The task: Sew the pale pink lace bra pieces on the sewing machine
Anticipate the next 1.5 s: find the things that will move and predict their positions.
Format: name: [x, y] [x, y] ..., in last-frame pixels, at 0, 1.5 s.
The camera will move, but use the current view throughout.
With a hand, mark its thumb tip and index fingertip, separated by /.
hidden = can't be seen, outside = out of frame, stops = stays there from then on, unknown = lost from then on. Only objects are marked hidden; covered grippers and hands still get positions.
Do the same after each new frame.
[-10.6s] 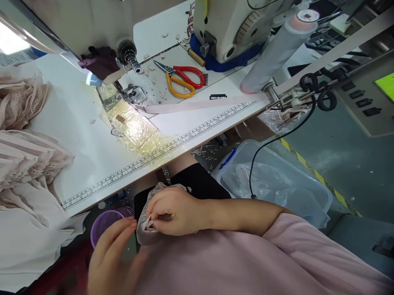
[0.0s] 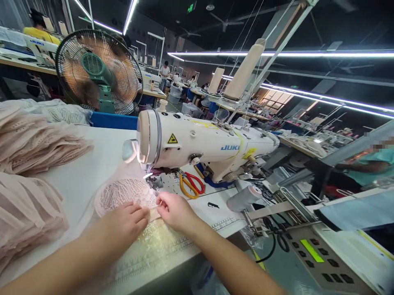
pale pink lace bra piece: [126, 201] [108, 197]
left hand: [134, 227]/[148, 224] [136, 193]/[144, 192]
right hand: [159, 209]/[157, 208] [143, 222]/[148, 190]

